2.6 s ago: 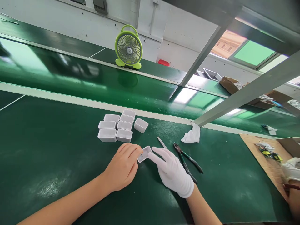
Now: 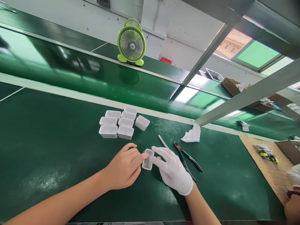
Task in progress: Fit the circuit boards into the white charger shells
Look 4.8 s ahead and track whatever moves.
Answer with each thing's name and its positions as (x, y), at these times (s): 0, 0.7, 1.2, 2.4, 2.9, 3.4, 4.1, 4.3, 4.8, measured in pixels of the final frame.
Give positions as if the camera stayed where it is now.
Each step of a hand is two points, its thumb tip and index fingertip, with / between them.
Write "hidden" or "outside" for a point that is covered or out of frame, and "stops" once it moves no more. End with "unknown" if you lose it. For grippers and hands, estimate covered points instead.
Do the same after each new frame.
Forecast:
white charger shell: (148, 159) (149, 161) (150, 161) (148, 156) (153, 155) (154, 155) (156, 155) (154, 154) (157, 158)
left hand: (139, 162)/(149, 160) (139, 162)/(145, 166) (147, 171)/(151, 158) unknown
right hand: (164, 161)/(151, 158) (165, 159)/(152, 153) (158, 161)/(151, 162) (144, 165)/(151, 154) (149, 162)/(155, 149) (149, 160)/(151, 144) (152, 161)/(155, 142) (150, 160)/(152, 142) (149, 163)/(152, 143)

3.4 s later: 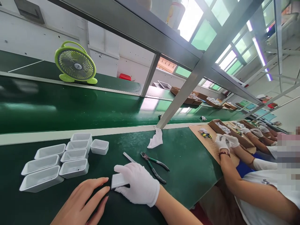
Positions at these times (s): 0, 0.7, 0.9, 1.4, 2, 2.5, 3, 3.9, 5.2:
white charger shell: (120, 181) (120, 180) (118, 181) (122, 184) (122, 184) (119, 186) (118, 188) (121, 186) (117, 189)
left hand: (101, 199)/(110, 187) (102, 201)/(114, 182) (102, 204)/(121, 186) (101, 206)/(116, 191) (102, 206)/(118, 190) (103, 209)/(119, 191) (103, 208)/(120, 193) (100, 210)/(116, 195) (100, 203)/(114, 191)
right hand: (115, 190)/(115, 169) (119, 190)/(117, 165) (117, 190)/(115, 167) (115, 194)/(115, 168) (115, 193)/(114, 169) (114, 196)/(113, 170) (113, 199)/(113, 170) stops

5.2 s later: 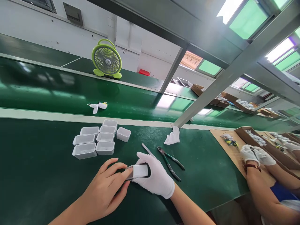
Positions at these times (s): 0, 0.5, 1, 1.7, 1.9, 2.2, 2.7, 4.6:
white charger shell: (138, 171) (136, 173) (128, 180) (132, 187) (133, 193) (132, 198) (129, 173) (128, 184)
circuit board with white plug cap: (223, 119) (223, 119) (223, 119) (173, 123) (169, 123) (156, 126) (151, 123) (154, 186)
left hand: (125, 178)/(136, 172) (131, 182)/(135, 163) (128, 182)/(131, 174) (129, 193)/(136, 181) (132, 203)/(136, 186) (134, 211)/(140, 185) (125, 183)/(130, 155) (132, 196)/(136, 164)
right hand: (133, 178)/(138, 154) (135, 180)/(138, 164) (155, 155)/(145, 143) (164, 112)/(166, 113) (169, 111)/(168, 113) (158, 116)/(157, 116) (151, 126)/(156, 125) (145, 203)/(146, 169)

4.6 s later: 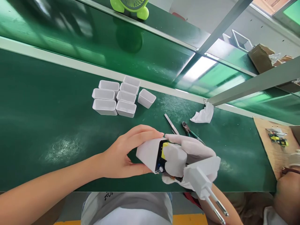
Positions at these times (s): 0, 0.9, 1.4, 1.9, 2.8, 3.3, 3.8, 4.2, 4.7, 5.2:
white charger shell: (151, 155) (151, 158) (148, 138) (147, 138) (144, 136) (143, 135) (150, 128) (149, 126) (155, 146) (154, 145)
circuit board with white plug cap: (185, 167) (178, 170) (152, 145) (151, 141) (147, 138) (145, 136) (153, 127) (154, 126) (159, 131) (154, 124)
left hand: (154, 166)/(166, 137) (153, 173)/(166, 141) (154, 159)/(156, 124) (149, 147)/(154, 131) (131, 130)/(142, 117) (152, 147)/(153, 129) (123, 129)/(130, 111) (116, 125)/(124, 114) (156, 164)/(157, 129) (154, 165)/(156, 131)
right hand: (167, 176)/(176, 146) (164, 181)/(174, 147) (156, 142)/(154, 129) (155, 140)/(151, 132) unknown

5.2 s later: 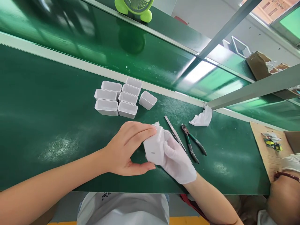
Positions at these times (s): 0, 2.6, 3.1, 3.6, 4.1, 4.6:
white charger shell: (154, 147) (145, 148) (148, 151) (149, 142) (148, 150) (160, 114)
circuit board with white plug cap: (157, 126) (134, 172) (133, 166) (134, 145) (134, 167) (166, 120)
left hand: (155, 166)/(158, 133) (142, 188)/(160, 172) (140, 199)/(154, 158) (136, 176)/(150, 141) (134, 213)/(152, 158) (137, 126)/(141, 117)
right hand: (162, 143)/(157, 137) (157, 158)/(154, 158) (156, 155)/(148, 152) (154, 152)/(154, 142) (159, 158)/(160, 162) (171, 125)/(181, 113)

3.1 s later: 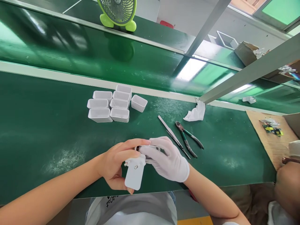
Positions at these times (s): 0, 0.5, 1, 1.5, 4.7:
white charger shell: (149, 153) (149, 144) (148, 152) (155, 115) (14, 50)
circuit board with white plug cap: (136, 170) (134, 149) (135, 170) (162, 120) outside
left hand: (135, 196)/(142, 156) (126, 174)/(138, 140) (129, 209)/(141, 156) (129, 129)/(131, 120) unknown
right hand: (148, 154)/(140, 151) (147, 151)/(145, 142) (152, 156)/(152, 160) (162, 124)/(169, 111) unknown

